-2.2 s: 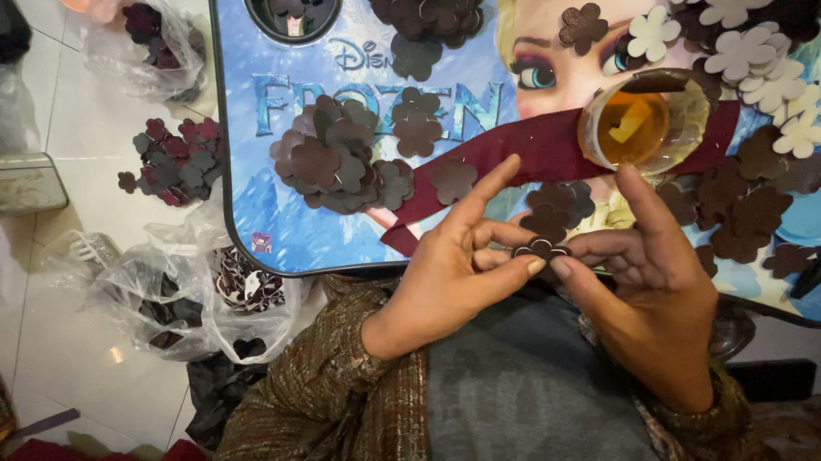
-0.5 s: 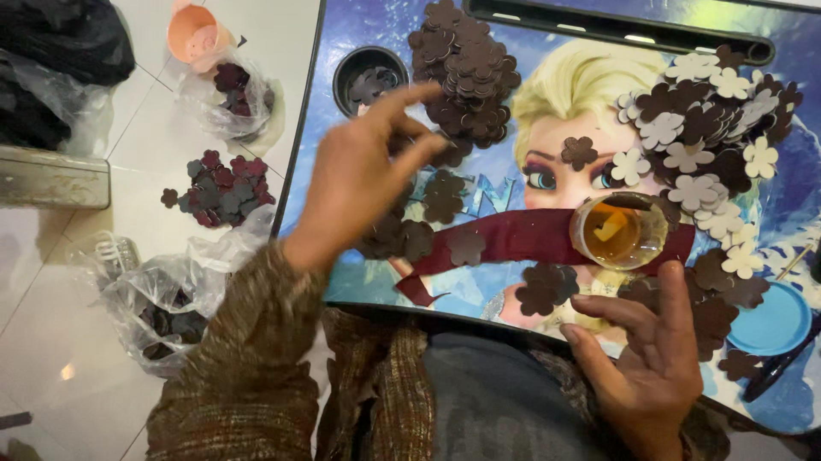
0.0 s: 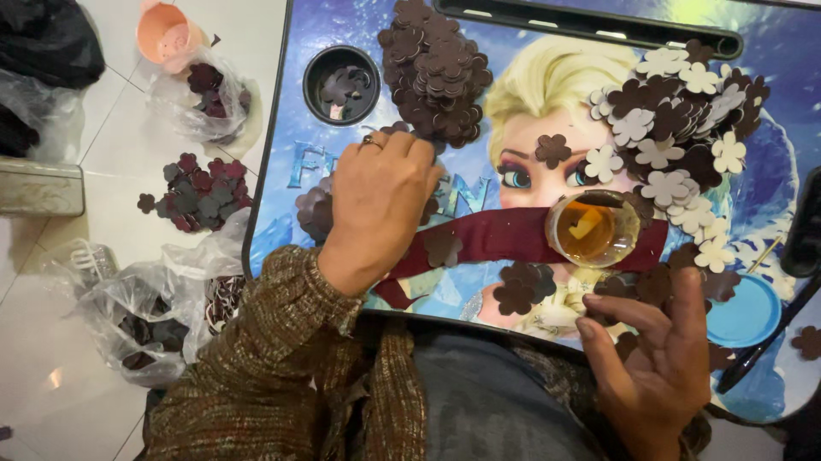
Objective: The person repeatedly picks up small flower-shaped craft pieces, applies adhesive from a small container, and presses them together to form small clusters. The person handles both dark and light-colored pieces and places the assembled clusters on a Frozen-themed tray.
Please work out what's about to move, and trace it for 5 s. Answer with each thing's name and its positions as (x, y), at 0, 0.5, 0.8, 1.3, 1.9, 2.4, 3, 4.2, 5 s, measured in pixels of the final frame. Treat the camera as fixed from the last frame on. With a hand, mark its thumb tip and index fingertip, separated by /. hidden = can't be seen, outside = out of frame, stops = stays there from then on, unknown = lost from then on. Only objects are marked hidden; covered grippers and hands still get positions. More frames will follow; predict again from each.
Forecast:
small brown flower with white back: (553, 150) (553, 150) (553, 150) (553, 150) (558, 152) (563, 153) (509, 273) (512, 302) (516, 341)
large dark brown flower: (444, 193) (470, 199) (484, 202) (481, 262) hidden hidden hidden (482, 255) (482, 255)
left hand: (438, 176)/(422, 170) (424, 172)/(423, 169) (456, 194)/(463, 196) (477, 254)/(483, 237) (552, 173)/(551, 165) (544, 165)/(545, 154) (491, 260)/(481, 195) (500, 289)/(494, 218) (484, 319)/(492, 281)
right hand: (584, 325)/(695, 273) (572, 326)/(673, 269) (579, 323)/(678, 267) (668, 285)/(789, 242) (605, 267)/(638, 232) (556, 261)/(589, 229) (551, 292)/(591, 271) (547, 317)/(530, 294) (540, 356)/(561, 325)

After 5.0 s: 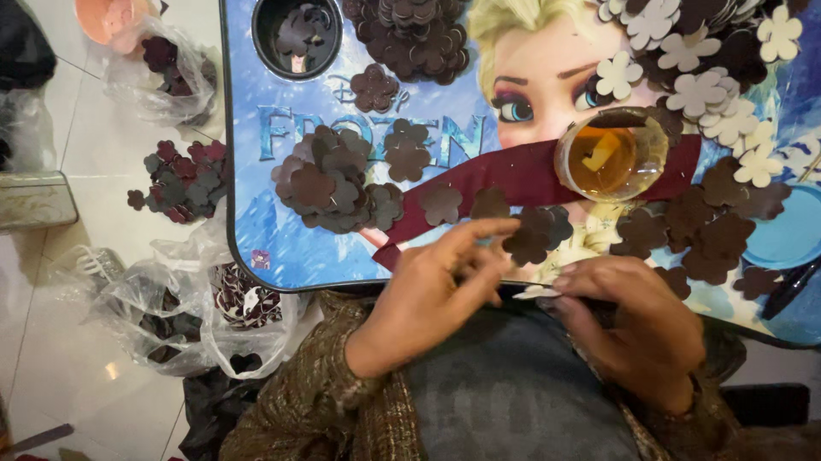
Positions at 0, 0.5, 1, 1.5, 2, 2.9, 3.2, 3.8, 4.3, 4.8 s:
small brown flower with white back: (536, 292) (607, 260) (593, 265) (554, 288) (551, 272) (551, 256) (547, 257) (548, 264) (548, 266) (558, 265)
large dark brown flower: (490, 205) (490, 204) (525, 254) (537, 277) (542, 264) (550, 258) (545, 258) (547, 264) (547, 266) (557, 268)
left hand: (500, 273)/(504, 232) (487, 204)/(475, 158) (504, 241)/(515, 197) (525, 261)/(536, 204) (517, 247)/(523, 191) (532, 267)/(519, 186) (530, 262)/(515, 180) (530, 269)/(517, 184) (526, 269)/(514, 183) (539, 281)/(515, 184)
right hand: (563, 302)/(584, 269) (637, 273)/(700, 229) (621, 272)/(669, 216) (581, 297)/(605, 218) (578, 282)/(622, 207) (574, 268)/(629, 201) (570, 270)/(625, 200) (567, 272)/(625, 190) (587, 268)/(644, 191) (583, 266)/(639, 195)

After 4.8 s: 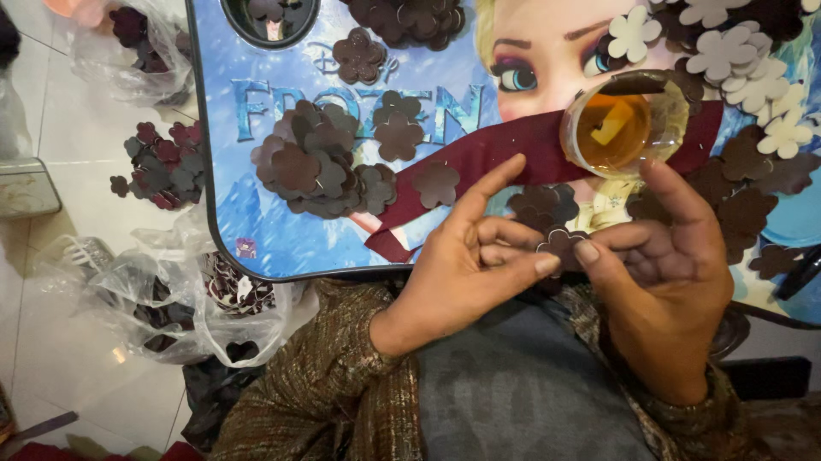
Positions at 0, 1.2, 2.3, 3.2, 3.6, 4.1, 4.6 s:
small brown flower with white back: (562, 247) (501, 140) (459, 63) stops
large dark brown flower: (561, 250) (501, 142) (459, 65) stops
small brown flower with white back: hidden hidden (700, 63) (528, 203) (523, 192) (526, 189) (545, 206)
left hand: (542, 265)/(516, 162) (489, 161)/(475, 81) (522, 209)/(527, 179) (516, 201)/(517, 164) (503, 197)/(511, 151) (507, 197)/(503, 133) (520, 217)/(520, 145)
right hand: (588, 247)/(649, 170) (666, 231)/(768, 151) (696, 86)/outside (577, 201)/(629, 143) (564, 184)/(612, 132) (567, 235)/(629, 184) (591, 269)/(588, 242)

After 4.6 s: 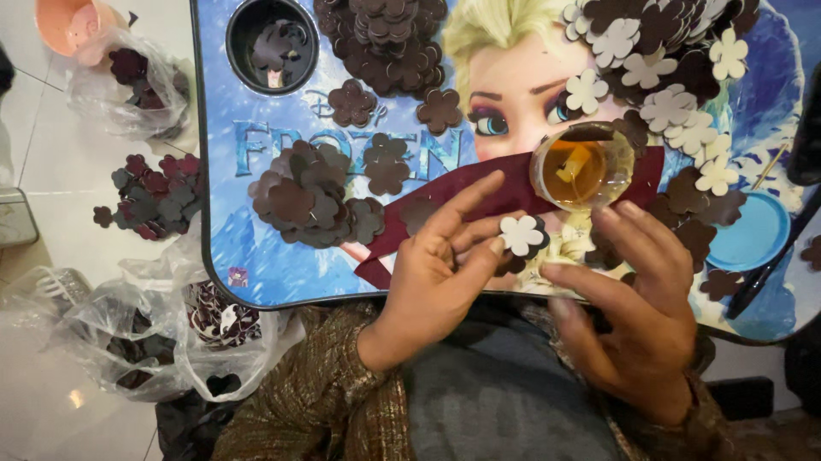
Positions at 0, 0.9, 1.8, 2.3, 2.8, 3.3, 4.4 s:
small brown flower with white back: (520, 234) (527, 248) (562, 262) (557, 256) (553, 254) stops
bunch of dark flower cutouts: (303, 193) (303, 193) (303, 193) (303, 193) (303, 193) (311, 191) (418, 206)
left hand: (498, 245)/(495, 180) (502, 253)/(507, 189) (388, 177)/(382, 156) (401, 211)/(389, 192) (398, 234)/(377, 202) (323, 186)/(292, 148) (424, 238)/(413, 213)
right hand: (563, 292)/(558, 267) (585, 261)/(560, 255) (584, 268)/(639, 221) (578, 264)/(625, 219) (576, 264)/(619, 216) (575, 260)/(619, 214) (567, 262)/(616, 215)

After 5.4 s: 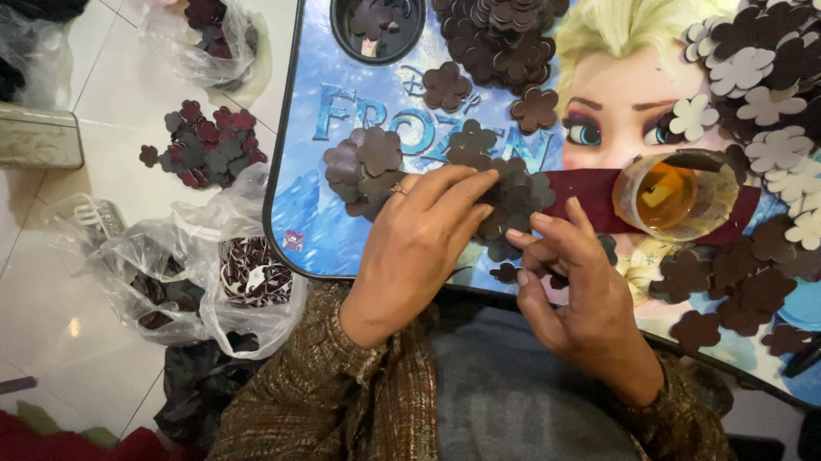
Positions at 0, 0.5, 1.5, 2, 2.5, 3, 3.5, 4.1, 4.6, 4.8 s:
small brown flower with white back: (507, 273) (507, 270) (514, 271) (583, 303) (573, 296) (566, 289) stops
large dark brown flower: hidden (451, 216) (501, 227) (529, 250) (557, 284) stops
left hand: (485, 215)/(488, 176) (418, 216)/(417, 204) (469, 219)/(467, 209) (498, 250)/(504, 201) (537, 277)/(561, 228) (537, 280)/(563, 228) (551, 296)/(551, 215) (547, 287)/(545, 210) (549, 294)/(539, 206) (547, 293)/(535, 202)
right hand: (526, 274)/(540, 222) (524, 273)/(540, 210) (530, 270)/(551, 201) (610, 302)/(689, 215) (606, 300)/(669, 218) (599, 291)/(661, 212) (588, 288)/(657, 209) (593, 295)/(659, 216) (579, 294)/(641, 215) (621, 289)/(685, 221)

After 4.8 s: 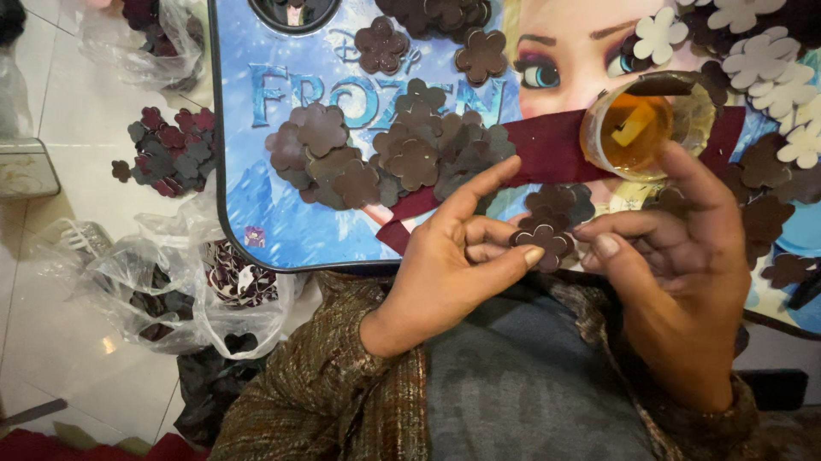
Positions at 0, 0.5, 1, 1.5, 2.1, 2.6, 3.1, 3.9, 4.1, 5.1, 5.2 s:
small brown flower with white back: (544, 246) (546, 249) (531, 227) (455, 129) hidden hidden hidden hidden hidden hidden hidden
large dark brown flower: (544, 247) (546, 252) (531, 228) (455, 133) hidden hidden hidden hidden hidden hidden hidden
small brown flower with white back: hidden hidden hidden hidden hidden (740, 114) (612, 236) (539, 212) (521, 200) (558, 223) (558, 224)
left hand: (531, 255)/(509, 160) (536, 264)/(528, 169) (518, 240)/(494, 146) (451, 143)/(394, 34) (504, 98)/outside (546, 183)/(545, 119) (604, 242)/(624, 203) (523, 222)/(546, 190) (511, 206)/(515, 152) (532, 222)/(534, 137) (527, 225)/(523, 142)
right hand: (607, 240)/(671, 157) (560, 255)/(616, 157) (662, 234)/(778, 140) (754, 136)/outside (706, 132)/outside (743, 133)/outside (644, 238)/(758, 134) (579, 176)/(634, 132) (607, 189)/(663, 158) (590, 242)/(557, 223) (592, 240)/(561, 222)

